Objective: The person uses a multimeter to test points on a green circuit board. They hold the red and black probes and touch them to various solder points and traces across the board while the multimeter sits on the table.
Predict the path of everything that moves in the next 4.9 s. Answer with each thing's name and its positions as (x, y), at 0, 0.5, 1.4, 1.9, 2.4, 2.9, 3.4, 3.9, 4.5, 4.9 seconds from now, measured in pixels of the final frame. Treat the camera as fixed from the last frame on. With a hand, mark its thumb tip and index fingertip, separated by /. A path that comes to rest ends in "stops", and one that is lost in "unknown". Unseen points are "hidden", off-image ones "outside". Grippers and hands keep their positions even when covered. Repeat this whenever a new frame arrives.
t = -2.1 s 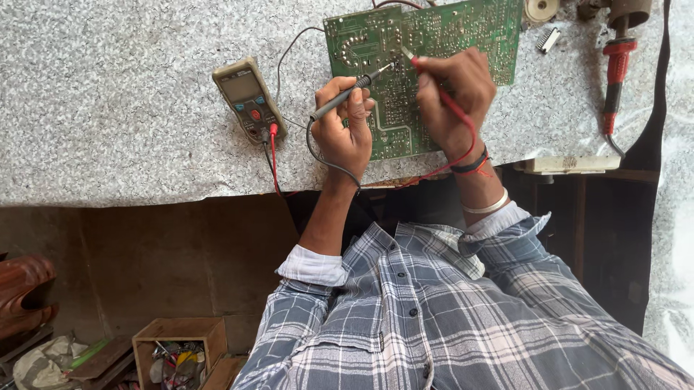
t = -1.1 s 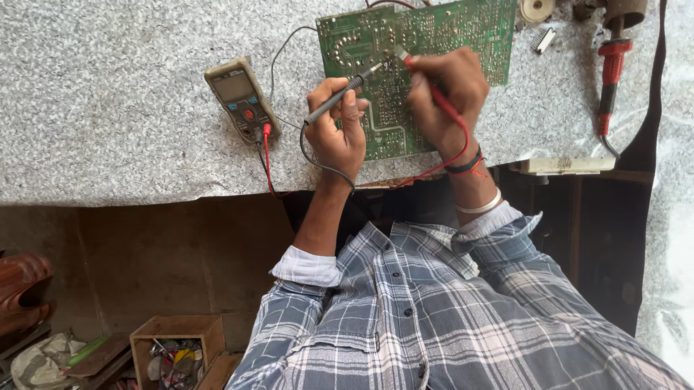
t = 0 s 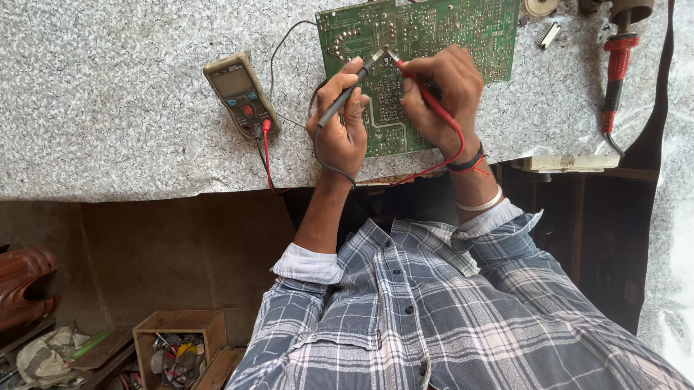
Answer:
right hand: (411, 76)/(411, 70) (408, 77)/(407, 70) (406, 73)/(404, 67) (405, 72)/(402, 63) (404, 76)/(401, 67) (400, 74)/(398, 63) (400, 78)/(400, 64) (404, 83)/(403, 75) (410, 77)/(405, 65) (413, 78)/(407, 70)

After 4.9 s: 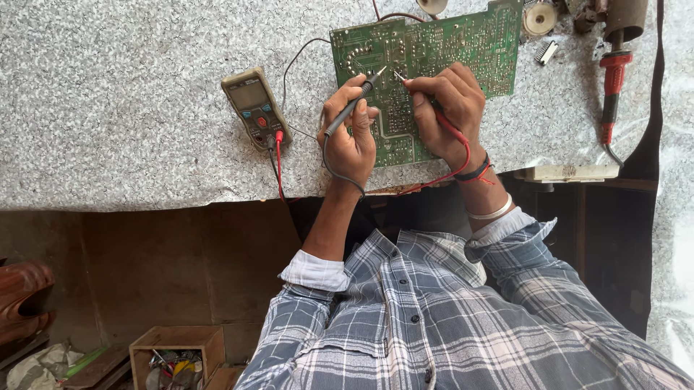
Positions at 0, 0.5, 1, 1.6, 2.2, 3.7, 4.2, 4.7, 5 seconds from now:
red multimeter probe: (429, 106) (430, 107) (437, 109) (438, 109) (443, 118) (441, 137) (426, 144) (420, 146) (420, 147)
right hand: (418, 93)/(412, 86) (418, 93)/(411, 86) (427, 95)/(419, 89) (424, 91)/(417, 84) (427, 104)/(418, 101) (421, 118)/(416, 115) (413, 124)/(409, 118) (407, 128)/(404, 122) (407, 122)/(402, 119)

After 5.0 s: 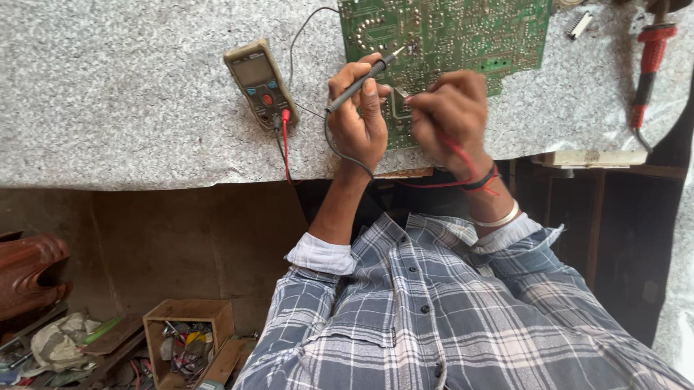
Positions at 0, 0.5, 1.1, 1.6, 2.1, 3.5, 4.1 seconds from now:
red multimeter probe: (434, 127) (444, 121) (431, 124) (435, 127) (436, 119) (446, 111) (438, 117)
right hand: (420, 100)/(416, 97) (422, 100)/(420, 94) (415, 109)/(412, 100) (420, 104)/(416, 96) (420, 103)/(415, 93) (426, 88)/(421, 81) (420, 97)/(414, 89)

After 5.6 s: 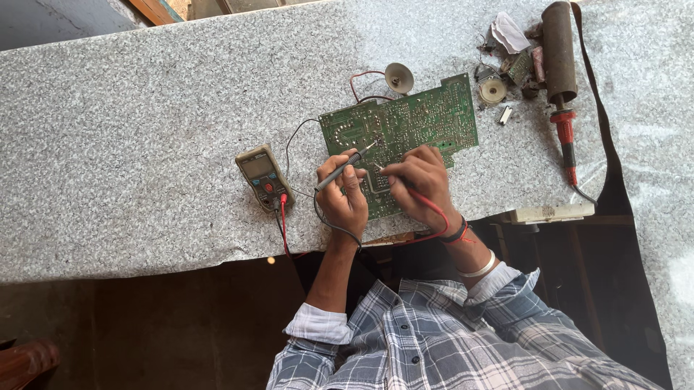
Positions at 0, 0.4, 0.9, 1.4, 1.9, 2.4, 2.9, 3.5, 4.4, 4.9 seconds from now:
red multimeter probe: (411, 190) (410, 190) (408, 193) (409, 193) (408, 193) (411, 188) (411, 190) (411, 193) (411, 187) (413, 172)
right hand: (394, 176)/(388, 170) (394, 176)/(387, 171) (391, 180)/(385, 173) (390, 180)/(385, 175) (392, 180)/(386, 174) (393, 176)/(389, 172) (391, 179)/(386, 174) (392, 178)/(387, 173) (393, 176)/(388, 169) (398, 163)/(403, 149)

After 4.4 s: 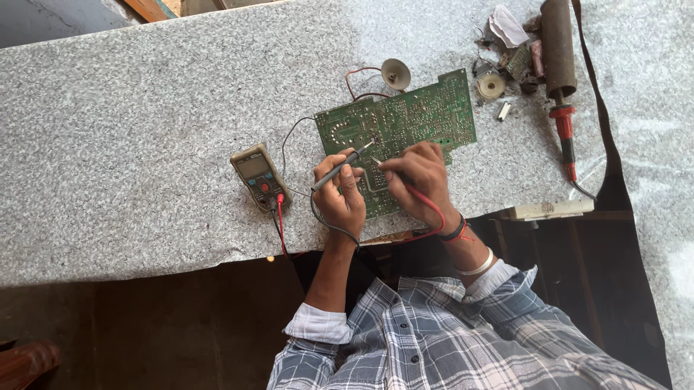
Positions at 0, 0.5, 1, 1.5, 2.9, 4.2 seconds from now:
red multimeter probe: (408, 185) (410, 170) (405, 165) stops
right hand: (390, 174)/(384, 167) (395, 161)/(399, 147) (392, 160)/(395, 142) stops

